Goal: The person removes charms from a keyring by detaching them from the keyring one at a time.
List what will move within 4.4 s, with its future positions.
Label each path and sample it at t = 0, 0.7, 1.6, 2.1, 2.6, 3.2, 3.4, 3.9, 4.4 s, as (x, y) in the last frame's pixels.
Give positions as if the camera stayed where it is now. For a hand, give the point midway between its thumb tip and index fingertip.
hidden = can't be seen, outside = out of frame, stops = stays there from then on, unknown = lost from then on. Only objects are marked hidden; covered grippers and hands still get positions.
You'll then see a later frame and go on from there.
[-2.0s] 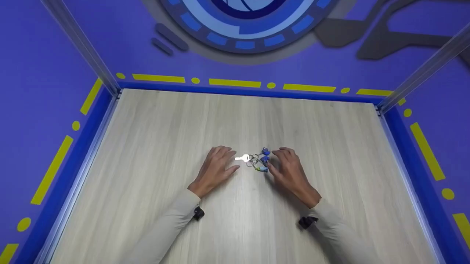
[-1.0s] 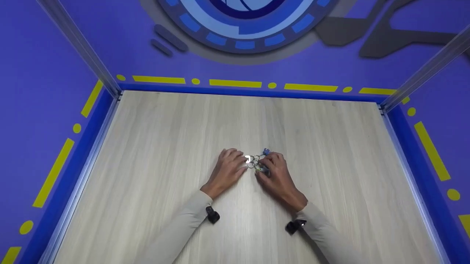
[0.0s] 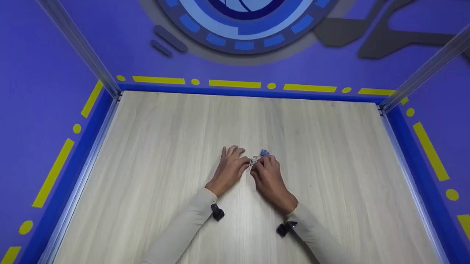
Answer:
keyring with silver key and dark charm: (253, 161) (255, 166) (256, 169) (254, 169) (254, 172) stops
right hand: (255, 173) (261, 170) (268, 166) (268, 167) (269, 168) (267, 170) stops

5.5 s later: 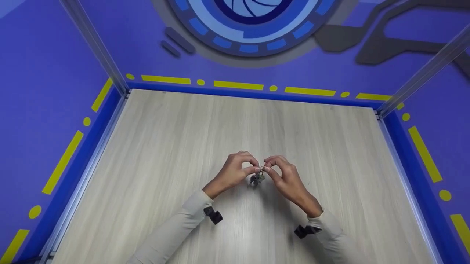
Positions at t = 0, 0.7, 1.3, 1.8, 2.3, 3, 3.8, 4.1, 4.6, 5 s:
left hand: (262, 172) (260, 169) (260, 170) (262, 172) (261, 170) (261, 170) (262, 167) (260, 166) (260, 164) (258, 162)

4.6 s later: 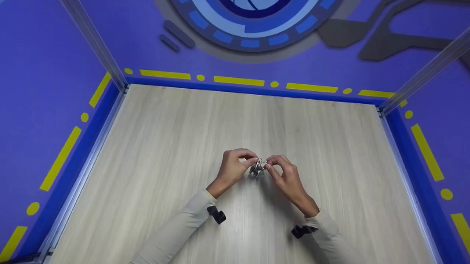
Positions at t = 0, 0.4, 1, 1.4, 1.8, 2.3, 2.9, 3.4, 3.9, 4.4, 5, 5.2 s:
light blue and yellow charm: (261, 172) (262, 173) (265, 162) (264, 159) stops
dark blue figure charm: hidden hidden (255, 165) (253, 164) (254, 163) (255, 164) (257, 166) (257, 169) (257, 171) (259, 171) (260, 170) (264, 169)
right hand: (269, 168) (269, 169) (272, 154) (270, 148) (270, 145) (264, 154) (260, 163) (263, 164) (263, 165) (265, 166) (266, 166) (269, 166)

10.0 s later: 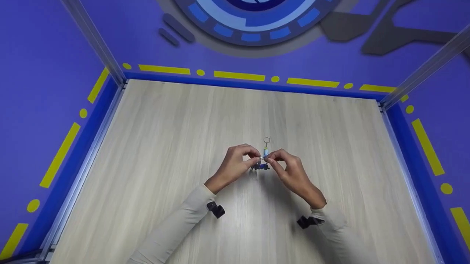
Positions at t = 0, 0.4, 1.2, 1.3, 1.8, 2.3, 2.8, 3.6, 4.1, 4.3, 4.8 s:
keyring with silver key and dark charm: (257, 164) (258, 165) (258, 166) (258, 166) (258, 165) (260, 166) (259, 166) (259, 167) (254, 162) (251, 160) (247, 162)
dark blue figure charm: (264, 166) (263, 167) (263, 167) (264, 167) (264, 168) (265, 169) (264, 169) (264, 172) (259, 174) (253, 169) (266, 164)
left hand: (262, 161) (264, 163) (264, 162) (264, 162) (263, 161) (264, 163) (264, 162) (265, 163) (259, 157) (256, 155) (251, 157)
right hand: (270, 163) (270, 163) (272, 163) (272, 163) (273, 164) (272, 165) (273, 165) (272, 170) (265, 171) (264, 166) (280, 161)

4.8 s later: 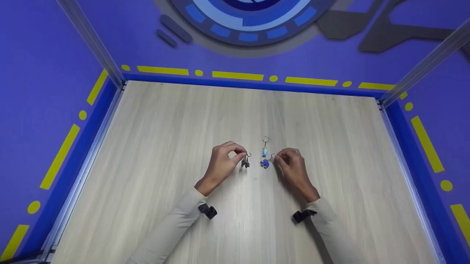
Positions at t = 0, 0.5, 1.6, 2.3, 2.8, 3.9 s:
keyring with silver key and dark charm: (245, 161) (245, 161) (252, 160) (257, 163) stops
left hand: (249, 156) (249, 156) (256, 156) (262, 157) stops
right hand: (279, 160) (286, 161) (281, 159) (263, 163) (263, 162) (269, 165)

